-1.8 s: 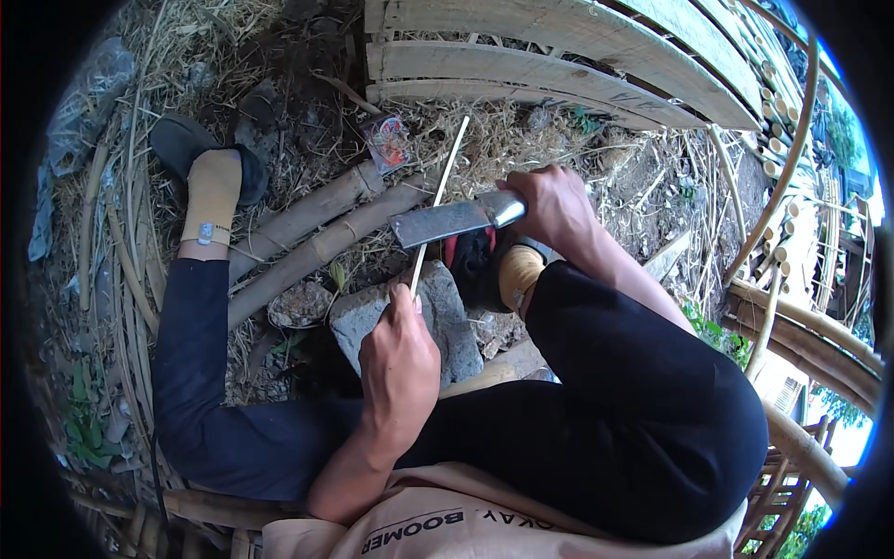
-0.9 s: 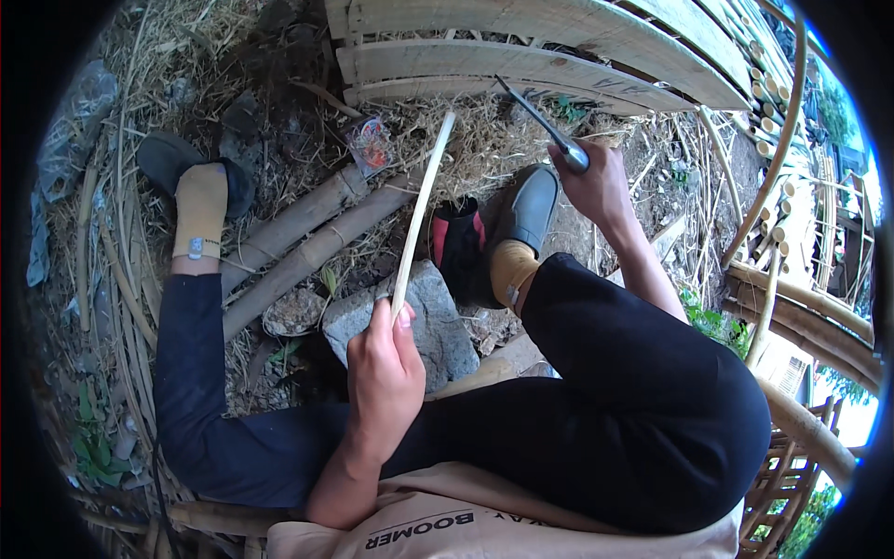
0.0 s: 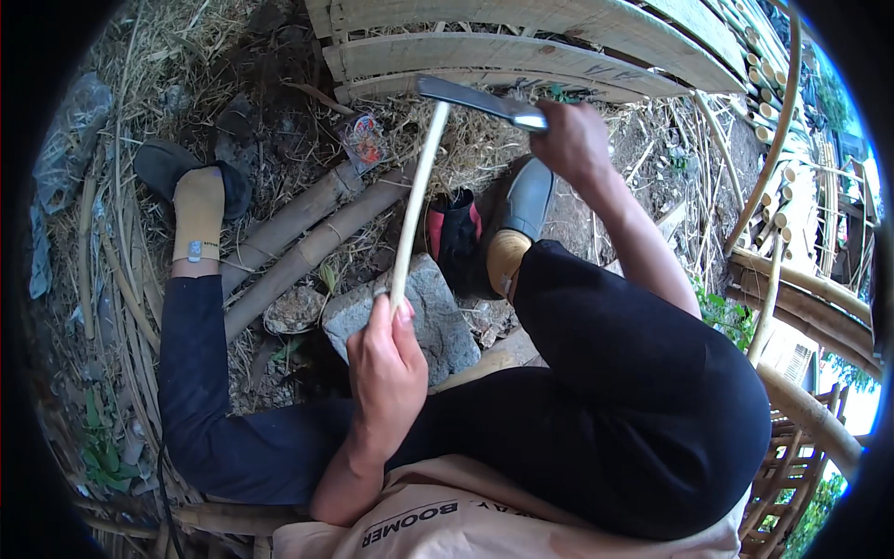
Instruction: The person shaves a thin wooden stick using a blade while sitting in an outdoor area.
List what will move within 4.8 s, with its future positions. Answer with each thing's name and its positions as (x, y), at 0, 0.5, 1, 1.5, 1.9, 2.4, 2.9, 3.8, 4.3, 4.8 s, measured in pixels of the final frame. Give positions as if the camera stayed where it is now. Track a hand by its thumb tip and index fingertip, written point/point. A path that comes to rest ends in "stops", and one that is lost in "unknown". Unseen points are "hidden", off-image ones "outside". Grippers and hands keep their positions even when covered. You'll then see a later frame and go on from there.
thin bamboo stick: (404, 254) (404, 256) (396, 259) (397, 263) (401, 262) (410, 267) (405, 269) (397, 270) (412, 259) (420, 267)
machete with metal handle: (503, 108) (440, 211) (454, 190) (454, 207) (453, 202) (515, 158) (455, 218) (460, 214) (468, 196) (515, 189)
left hand: (403, 301)/(407, 307) (406, 298)/(408, 297) (401, 296)/(396, 293) (399, 296)/(400, 295) (404, 299)/(400, 291) (409, 314)/(413, 314) (406, 301)/(410, 305) (400, 305)/(407, 307) (412, 311)/(418, 311) (417, 320)/(416, 313)
right hand: (532, 137)/(528, 123) (478, 209)/(474, 194) (484, 175)/(486, 159) (482, 185)/(489, 178) (492, 186)/(486, 168) (555, 165)/(551, 153) (498, 204)/(493, 191) (506, 190)/(501, 176) (514, 168)/(515, 155) (561, 193)/(552, 179)

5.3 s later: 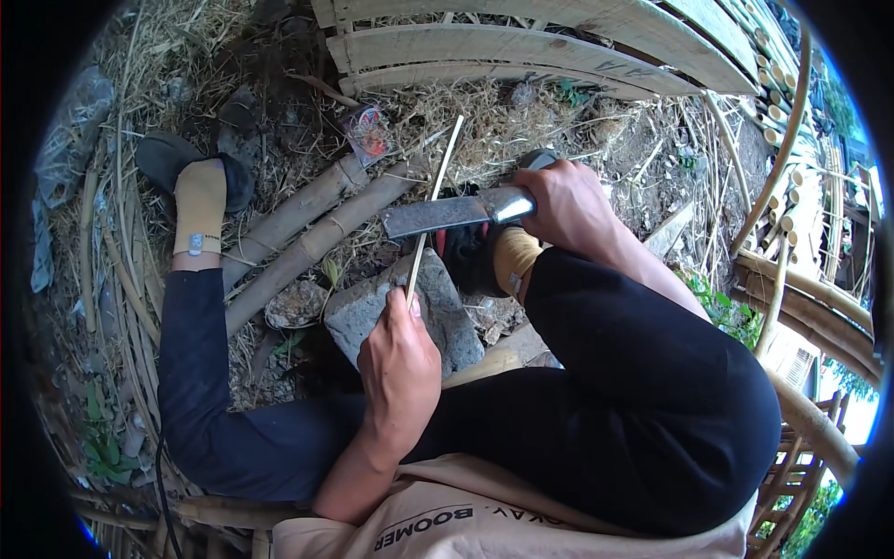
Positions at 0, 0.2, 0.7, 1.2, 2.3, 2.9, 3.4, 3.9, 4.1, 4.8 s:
thin bamboo stick: (418, 257) (422, 258) (418, 259) (444, 264) (449, 265) (425, 264) (394, 258) (401, 257) (392, 259) (400, 263)
machete with metal handle: (475, 210) (502, 153) (500, 189) (513, 166) (541, 151) (567, 132) (557, 148) (483, 203) (455, 217) (463, 218)
left hand: (413, 304)/(412, 301) (418, 306)/(415, 306) (414, 303)/(418, 293) (454, 314)/(460, 320) (443, 313)/(460, 322) (423, 301)/(444, 311) (372, 292)/(398, 316) (382, 276)/(417, 292) (395, 278)/(419, 273) (405, 293)/(420, 308)
right hand: (526, 200)/(528, 193) (548, 169)/(549, 163) (546, 199)/(538, 182) (546, 171)/(545, 164) (588, 149)/(596, 135) (618, 135)/(625, 127) (598, 161)/(600, 149) (522, 211)/(520, 192) (500, 224)/(502, 206) (494, 237)/(502, 220)

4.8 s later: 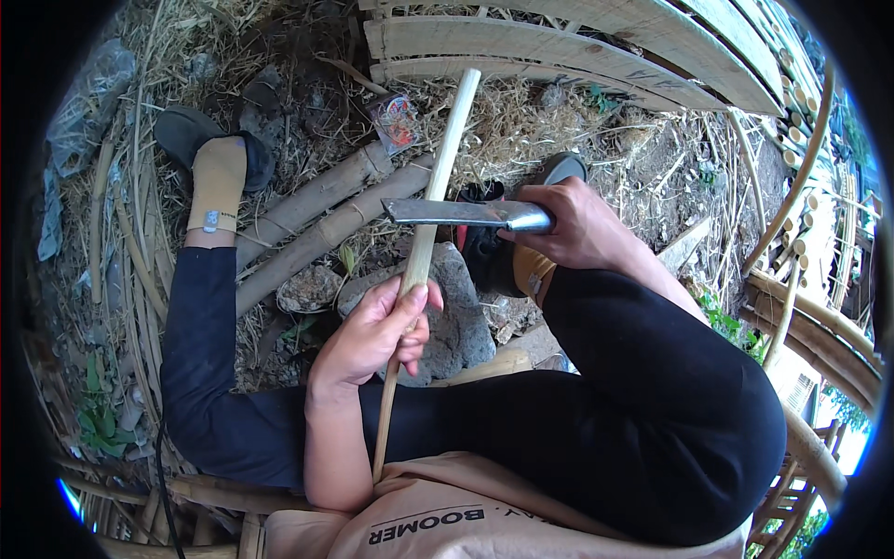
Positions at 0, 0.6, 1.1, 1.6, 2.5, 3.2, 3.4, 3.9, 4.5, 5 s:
thin bamboo stick: (420, 256) (415, 248) (443, 219) (453, 216) (442, 255) (449, 256) (446, 262) (441, 258) (436, 263) (458, 208)
machete with metal handle: (486, 215) (470, 223) (484, 232) (497, 231) (504, 213) (507, 216) (508, 216) (534, 179) (483, 224) (492, 222)
left hand: (423, 286)/(437, 303) (409, 257)/(433, 275) (436, 263)/(452, 286) (441, 269)/(457, 294) (431, 274)/(456, 297) (446, 277)/(461, 304) (443, 283)/(456, 310) (432, 287)/(450, 315) (435, 257)/(451, 282) (445, 266)/(460, 295)
right hand: (515, 237)/(525, 220) (503, 240)/(509, 221) (532, 229)/(515, 208) (533, 213)/(519, 194) (532, 215)/(529, 201) (537, 212)/(526, 191) (536, 205)/(531, 189) (546, 195)/(543, 181) (517, 223)/(512, 208) (520, 202)/(520, 190)

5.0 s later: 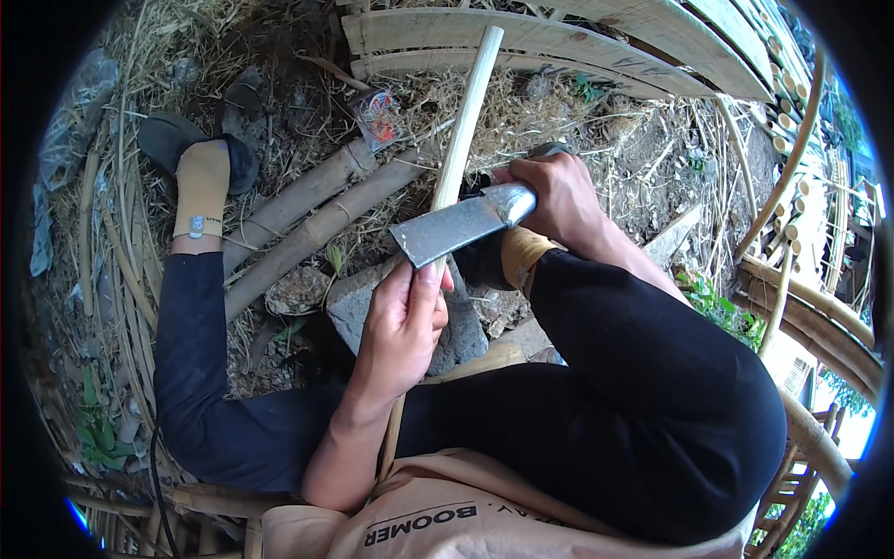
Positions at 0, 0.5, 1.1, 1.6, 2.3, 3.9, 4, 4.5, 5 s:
thin bamboo stick: (444, 201) (423, 247) (430, 252) (441, 251) (416, 251) (406, 241) (413, 242) (422, 239) (424, 248)
machete with metal handle: (481, 215) (506, 202) (474, 201) (508, 147) (457, 203) (444, 208) (449, 197) (478, 140) (484, 140)
left hand: (432, 262)/(449, 291) (413, 266)/(438, 295) (427, 263)/(444, 292) (433, 287)/(448, 309) (421, 278)/(414, 268) (410, 253)/(419, 275) (414, 260)/(423, 280) (421, 278)/(420, 296) (420, 288)/(418, 304)
right hand: (508, 193)/(508, 182) (517, 198)/(523, 186) (506, 191)/(497, 169) (541, 159)/(536, 145) (497, 197)/(493, 181) (485, 214)/(482, 203) (487, 210)/(486, 196) (514, 164)/(510, 157) (519, 173)/(516, 161)

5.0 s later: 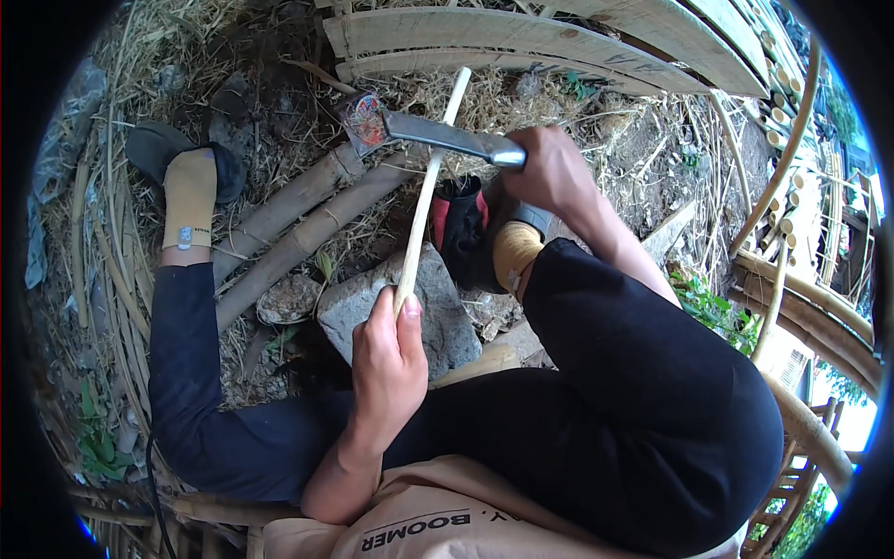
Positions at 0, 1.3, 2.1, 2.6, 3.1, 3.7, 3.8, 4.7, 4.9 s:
thin bamboo stick: (412, 257) (413, 253) (426, 254) (417, 255) (422, 258) (420, 260) (406, 263) (420, 268) (446, 275)
machete with metal handle: (472, 144) (562, 137) (524, 106) (521, 136) (500, 137) (549, 89) (573, 87) (508, 147) (560, 91)
left hand: (409, 297)/(407, 314) (413, 287)/(429, 311) (427, 301)/(423, 320) (416, 296)/(417, 305) (420, 302)/(416, 309) (414, 314)/(410, 314) (404, 316)/(405, 322) (415, 317)/(412, 322) (433, 334)/(430, 338)
right hand: (508, 177)/(505, 164) (541, 171)/(558, 171) (558, 135)/(556, 122) (544, 158)/(550, 151) (547, 155)/(544, 141) (581, 123)/(579, 106) (604, 118)/(603, 102) (553, 160)/(551, 147) (590, 127)/(586, 116)

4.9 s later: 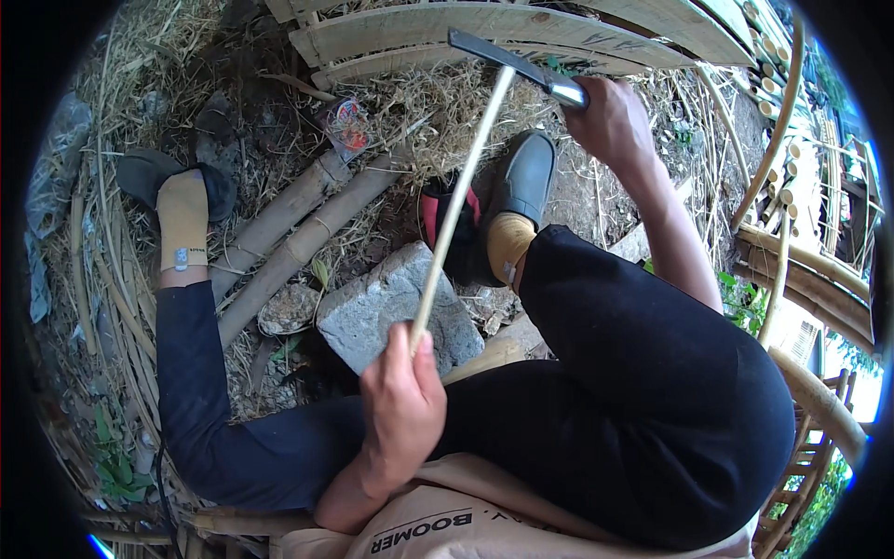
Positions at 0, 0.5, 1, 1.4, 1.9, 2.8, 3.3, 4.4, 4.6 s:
thin bamboo stick: (434, 273) (400, 263) (414, 264) (426, 269) (407, 263) (358, 242) (361, 256) (391, 258) (381, 265)
machete with metal handle: (536, 75) (551, 109) (522, 126) (528, 117) (552, 114) (443, 166) (400, 218) (504, 116) (438, 212)
left hand: (426, 333)/(424, 337) (400, 311)/(413, 328) (414, 317)/(425, 326) (424, 314)/(433, 323) (409, 310)/(422, 320) (361, 257)/(383, 279) (372, 249)/(389, 268) (387, 269)/(413, 293) (363, 255)/(396, 284)
right hand: (570, 109)/(566, 98) (559, 133)/(568, 129) (564, 139)/(570, 125) (576, 119)/(583, 103) (599, 117)/(606, 108) (493, 185)/(494, 170) (449, 218)/(449, 199) (501, 136)/(519, 137) (485, 198)/(478, 186)

